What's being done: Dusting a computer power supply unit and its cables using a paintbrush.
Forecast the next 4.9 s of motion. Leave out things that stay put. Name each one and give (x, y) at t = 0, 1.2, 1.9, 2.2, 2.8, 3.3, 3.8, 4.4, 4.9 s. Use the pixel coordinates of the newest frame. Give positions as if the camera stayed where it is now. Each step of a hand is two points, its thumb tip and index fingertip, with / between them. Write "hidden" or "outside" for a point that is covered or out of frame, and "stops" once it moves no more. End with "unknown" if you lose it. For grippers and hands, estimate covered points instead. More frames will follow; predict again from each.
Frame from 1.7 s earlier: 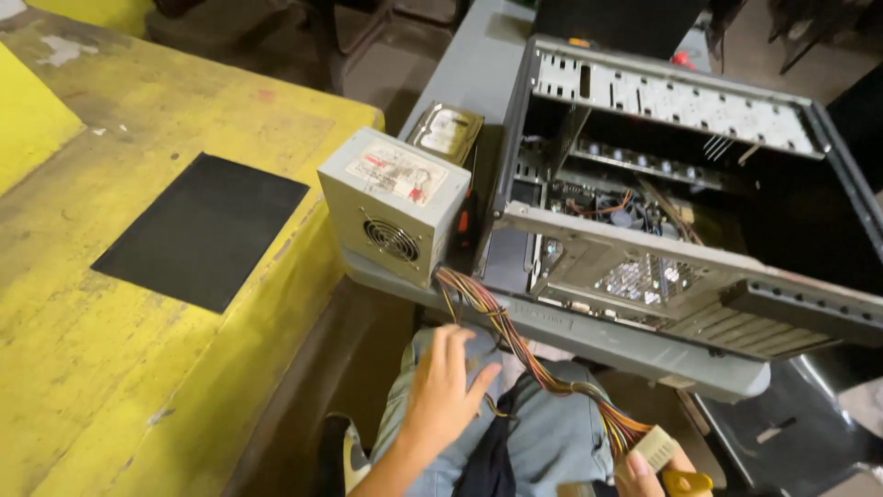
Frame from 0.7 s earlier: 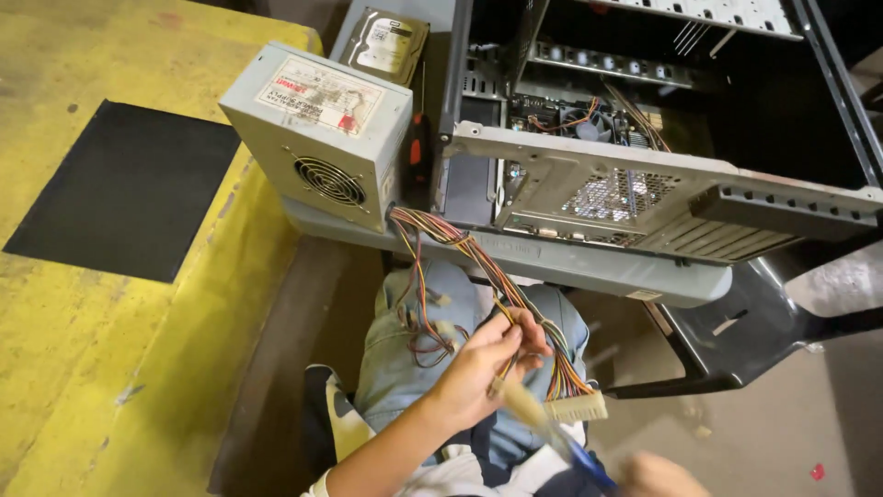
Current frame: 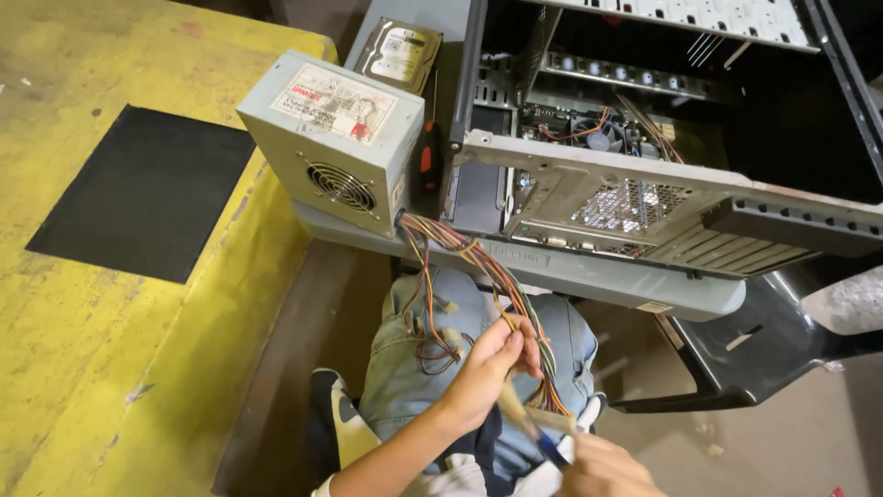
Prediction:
blue and yellow paintbrush: (552, 449) (600, 393) (524, 367) (529, 363) (521, 377) (503, 401) (559, 374) (527, 397) (594, 362)
multicolored power supply cable bundle: (505, 297) (470, 287) (476, 298) (474, 300) (470, 304) (473, 294) (471, 300) (461, 303) (489, 308)
left hand: (521, 338)/(534, 336) (497, 361)/(501, 364) (397, 300)/(402, 292) (424, 343)/(444, 305) (444, 358)/(445, 333) (464, 342)/(464, 322) (481, 394)/(500, 349) (494, 352)/(506, 351) (470, 384)/(466, 382)
right hand: (581, 459)/(586, 485) (603, 360)/(584, 345) (498, 332)/(500, 344) (504, 332)/(508, 339) (489, 346)/(508, 307) (477, 382)/(479, 388) (540, 338)/(537, 365) (516, 402)/(522, 407) (599, 323)/(590, 347)

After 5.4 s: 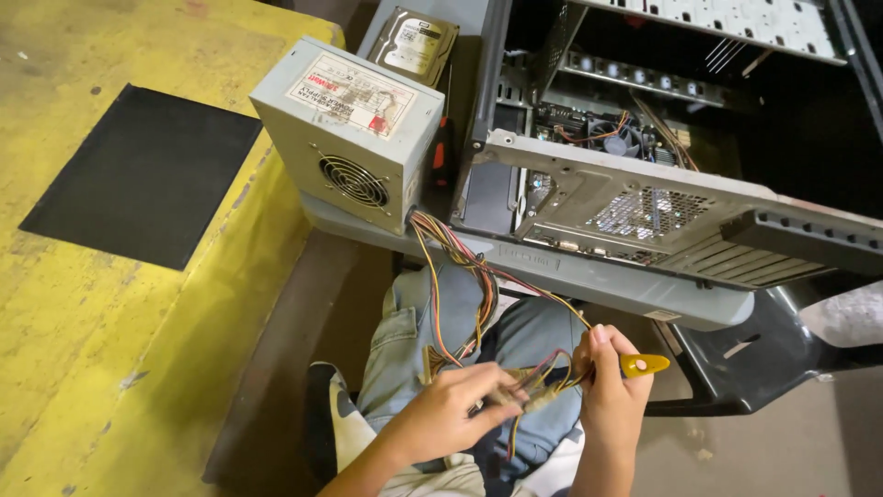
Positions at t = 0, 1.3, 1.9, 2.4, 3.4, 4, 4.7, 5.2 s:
blue and yellow paintbrush: (590, 374) (605, 461) (588, 421) (540, 408) (586, 441) (611, 431) (632, 454) (634, 406)
multicolored power supply cable bundle: (486, 306) (468, 307) (470, 307) (484, 305) (481, 301) (482, 303) (472, 304) (464, 310)
left hand: (513, 416)/(515, 394) (514, 379)/(539, 373) (483, 373)/(520, 357) (496, 389)/(494, 353) (512, 390)/(527, 377) (515, 392)/(528, 388) (508, 406)/(511, 402) (506, 407)/(505, 400)
right hand: (602, 334)/(585, 352) (607, 495)/outside (552, 436)/(568, 402) (540, 384)/(527, 384) (612, 469)/(613, 471) (643, 456)/outside (751, 443)/(703, 494) (725, 416)/(677, 449)

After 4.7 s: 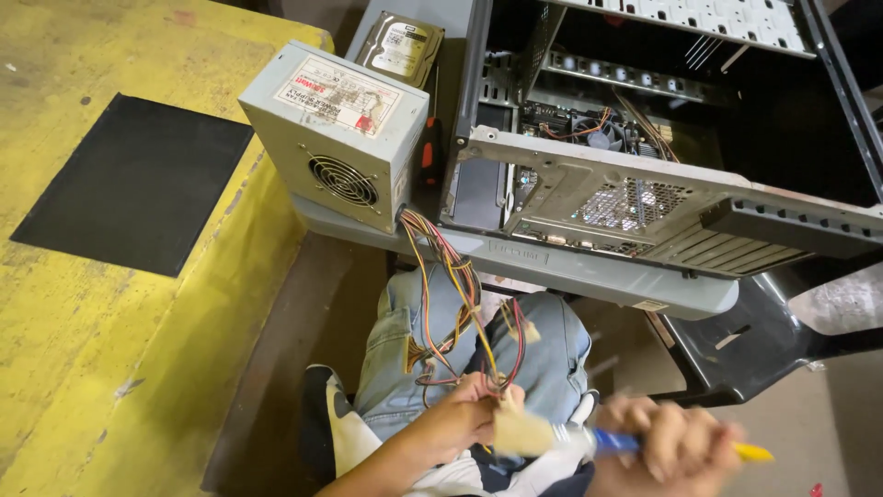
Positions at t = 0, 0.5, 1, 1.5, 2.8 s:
blue and yellow paintbrush: (621, 442) (621, 394) (614, 419) (539, 420) (578, 451)
multicolored power supply cable bundle: (464, 304) (456, 309) (445, 303) (428, 303) (425, 304)
left hand: (501, 403)/(504, 398) (499, 403)/(498, 396) (485, 372)/(487, 366) (490, 368)/(513, 382) (481, 343)/(498, 359)
right hand: (732, 425)/(688, 476) (707, 400)/(662, 434) (676, 450)/(644, 448) (514, 414)/(509, 394) (609, 475)/(615, 494)

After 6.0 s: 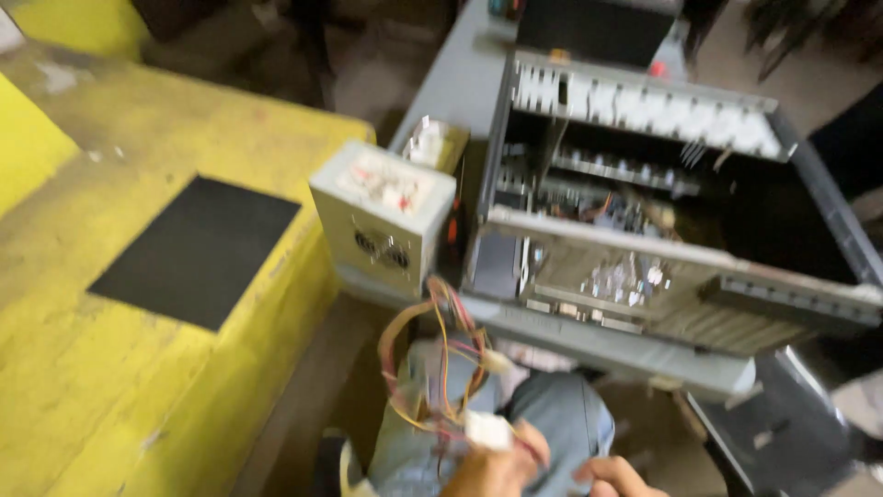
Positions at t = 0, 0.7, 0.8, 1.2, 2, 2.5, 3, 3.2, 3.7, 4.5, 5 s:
blue and yellow paintbrush: hidden (628, 455) (618, 451) (627, 471) outside (642, 466) (582, 483) (563, 488) outside (627, 485) (594, 496)
multicolored power supply cable bundle: (448, 370) (486, 342) (491, 343) (525, 354) (540, 357) (519, 349) (508, 357) (505, 355) (498, 353) stops
left hand: (522, 475)/(528, 476) (437, 371)/(420, 350) (459, 410)/(460, 384) (520, 427)/(531, 422) (551, 405)/(566, 415) (477, 399)/(468, 372) (547, 419)/(570, 393) (546, 416)/(574, 428) (523, 399)/(528, 423) (517, 406)/(539, 407) (518, 405)/(532, 416)
right hand: (594, 476)/(585, 481) (633, 414)/(619, 422) (617, 408)/(601, 414) (614, 422)/(605, 429) (610, 475)/(599, 473) (635, 428)/(621, 423) (564, 451)/(572, 446) (544, 453)/(556, 456) outside outside outside

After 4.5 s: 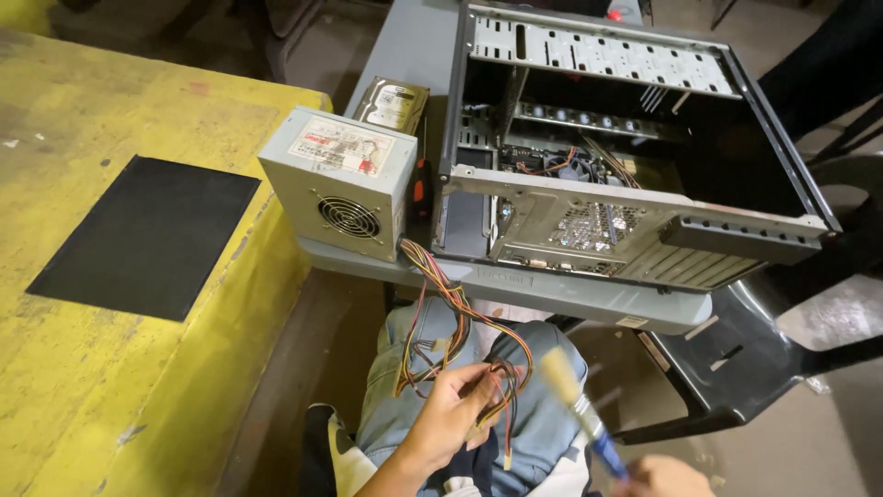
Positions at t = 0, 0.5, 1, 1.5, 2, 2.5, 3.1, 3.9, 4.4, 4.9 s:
blue and yellow paintbrush: (604, 446) (574, 459) (612, 413) (655, 452) (580, 442) (639, 418) (628, 426) (612, 455) (589, 430) (572, 457)
left hand: (496, 376)/(518, 377) (497, 376)/(511, 387) (497, 370)/(519, 373) (487, 381)/(506, 346) (495, 379)/(511, 346) (496, 386)/(509, 366) (485, 372)/(488, 363) (477, 375)/(485, 377) (478, 379)/(480, 372) (478, 383)/(482, 377)
right hand: (613, 483)/(627, 483) (603, 494)/(613, 484) (650, 467)/(623, 455) (681, 474)/(674, 481) (616, 465)/(624, 471) (689, 431)/(653, 439) (752, 491)/(679, 474) (637, 469)/(641, 474) (624, 457)/(629, 463) (596, 473)/(612, 476)

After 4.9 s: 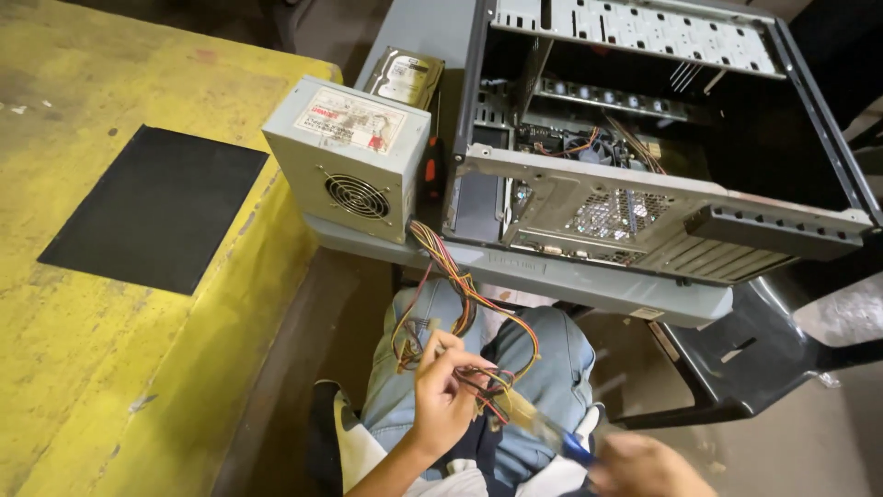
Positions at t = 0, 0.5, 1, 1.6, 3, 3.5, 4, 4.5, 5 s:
blue and yellow paintbrush: (577, 449) (625, 405) (649, 376) (474, 285) (452, 241) (466, 240) (487, 271) (518, 281) (458, 246)
multicolored power supply cable bundle: (468, 316) (469, 318) (455, 328) (448, 328) (446, 314) stops
left hand: (483, 372)/(487, 365) (487, 384)/(492, 379) (455, 419)/(467, 393) (449, 388)/(460, 374) (423, 393)/(437, 381) (417, 396)/(436, 378) (422, 396)/(439, 380) (426, 397)/(445, 383) (424, 401)/(449, 385)
right hand: (600, 465)/(617, 469) (630, 413)/(612, 406) (700, 409)/(663, 391) (482, 283)/(484, 300) (450, 227)/(455, 252) (464, 216)/(463, 246) (482, 234)/(482, 268) (511, 255)/(498, 277) (450, 237)/(452, 247)

